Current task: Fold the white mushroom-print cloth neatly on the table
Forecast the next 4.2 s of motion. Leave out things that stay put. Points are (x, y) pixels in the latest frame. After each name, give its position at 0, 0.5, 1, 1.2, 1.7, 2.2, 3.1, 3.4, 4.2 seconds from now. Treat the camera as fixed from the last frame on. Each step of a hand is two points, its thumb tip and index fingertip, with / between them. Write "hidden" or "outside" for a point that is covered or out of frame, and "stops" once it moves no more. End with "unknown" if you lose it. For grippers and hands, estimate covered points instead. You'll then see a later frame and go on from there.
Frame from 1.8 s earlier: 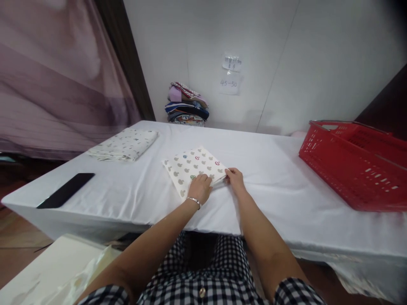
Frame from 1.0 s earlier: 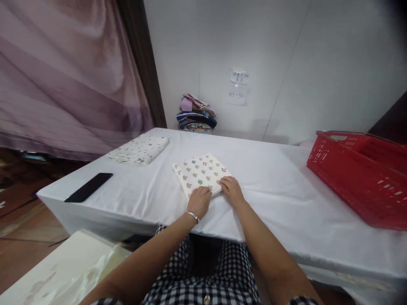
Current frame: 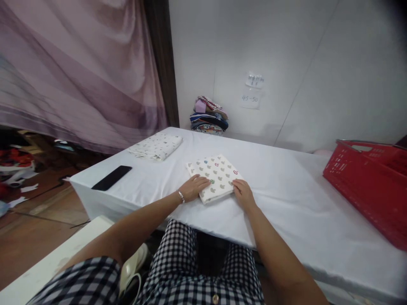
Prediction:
white mushroom-print cloth: (214, 177) (214, 173) (220, 173) (219, 166) (214, 165) (216, 188) stops
left hand: (201, 190)/(211, 184) (206, 189)/(212, 184) (211, 175)/(216, 168) (207, 174)/(202, 150) (185, 145)/(182, 137) (205, 168)/(202, 163) (240, 191)/(236, 192) (242, 190)/(241, 194) (247, 199)/(241, 192)
right hand: (235, 186)/(230, 183) (234, 187)/(231, 182) (230, 184)/(232, 173) (236, 175)/(235, 165) (241, 167)/(242, 159) (240, 189)/(244, 190) (243, 180)/(242, 183) (244, 179)/(242, 182) (246, 173)/(243, 180)

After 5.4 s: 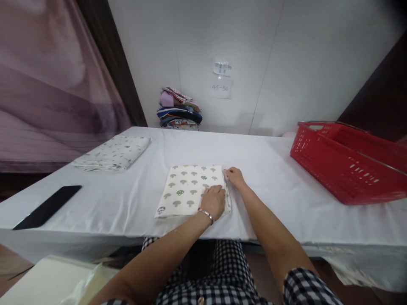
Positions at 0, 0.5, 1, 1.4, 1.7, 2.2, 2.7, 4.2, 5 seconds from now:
left hand: (224, 197)/(225, 193) (223, 196)/(225, 195) (222, 194)/(220, 185) (222, 195)/(221, 185) (218, 195)/(220, 189) (186, 188)/(185, 179) (172, 189)/(167, 181) (208, 163)/(213, 166) (210, 164)/(211, 167)
right hand: (224, 169)/(225, 175) (221, 174)/(222, 176) (222, 173)/(223, 178) (223, 171)/(224, 176) (218, 176)/(220, 169) (207, 198)/(212, 186) (215, 186)/(212, 180) (218, 179)/(217, 176) (219, 178)/(219, 179)

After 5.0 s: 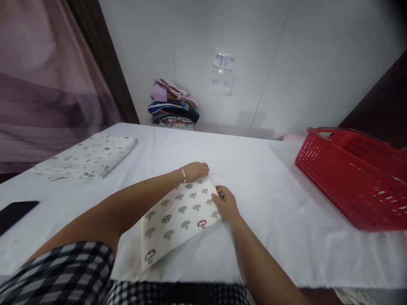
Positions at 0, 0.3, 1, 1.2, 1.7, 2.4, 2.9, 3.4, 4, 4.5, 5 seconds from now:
left hand: (205, 175)/(206, 178) (206, 171)/(206, 174) (207, 171)/(210, 175) (209, 176)/(211, 176) (206, 178)/(209, 180) (208, 175)/(210, 177) (201, 168)/(204, 169) (204, 167)/(205, 167) (203, 163)/(199, 167) (211, 180)/(207, 170) (206, 164)/(203, 160)
right hand: (215, 195)/(215, 195) (216, 194)/(217, 197) (217, 193)/(217, 198) (217, 193)/(217, 198) (217, 193)/(217, 198) (210, 199)/(206, 189) stops

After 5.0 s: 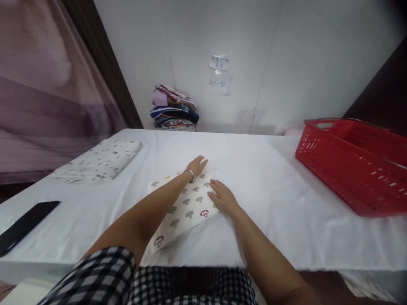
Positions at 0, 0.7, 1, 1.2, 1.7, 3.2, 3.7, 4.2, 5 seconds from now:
white mushroom-print cloth: (185, 203) (185, 195) (186, 197) (187, 199) (187, 200) (186, 197) (187, 199) (178, 193) (174, 196)
right hand: (209, 193)/(207, 184) (215, 181)/(212, 177) (208, 164)/(208, 167) (202, 164)/(206, 166) (206, 163)/(209, 166) (212, 190)/(212, 182) (224, 205)/(224, 194) (215, 211)/(213, 201) (216, 215)/(208, 210)

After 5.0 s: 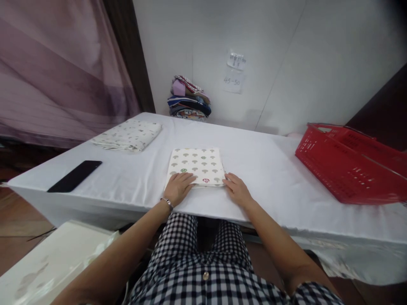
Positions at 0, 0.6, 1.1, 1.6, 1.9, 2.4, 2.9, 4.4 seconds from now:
left hand: (193, 184)/(196, 178) (194, 182)/(197, 177) (193, 183)/(197, 178) (198, 182)/(204, 176) (208, 185)/(212, 176) (218, 187)/(223, 179) stops
right hand: (227, 186)/(221, 182) (227, 172)/(221, 170) (227, 179)/(222, 178) (227, 174)/(222, 175) (228, 181)/(221, 179) (218, 161)/(220, 160) (219, 159)/(218, 153) (205, 157)/(210, 151)

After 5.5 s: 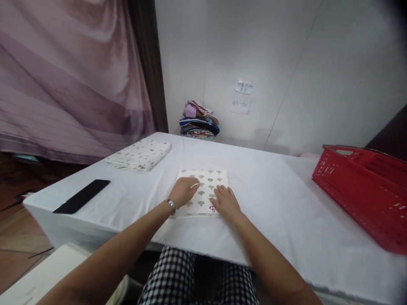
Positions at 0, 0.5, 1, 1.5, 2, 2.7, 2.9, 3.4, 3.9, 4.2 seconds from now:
left hand: (199, 185)/(201, 185) (224, 172)/(222, 170) (227, 171)/(224, 171) (231, 167)/(228, 170) (232, 168)/(228, 173) (229, 166)/(228, 163) (231, 178)/(229, 172) (208, 177)/(206, 170) (185, 187)/(180, 179) (176, 204)/(176, 196)
right hand: (212, 200)/(213, 191) (212, 199)/(212, 190) (212, 199)/(212, 190) (212, 199)/(212, 190) (212, 198)/(212, 190) (213, 199)/(213, 190) (212, 198)/(212, 191) (213, 199)/(212, 191) (215, 198)/(213, 193) (208, 209)/(207, 200)

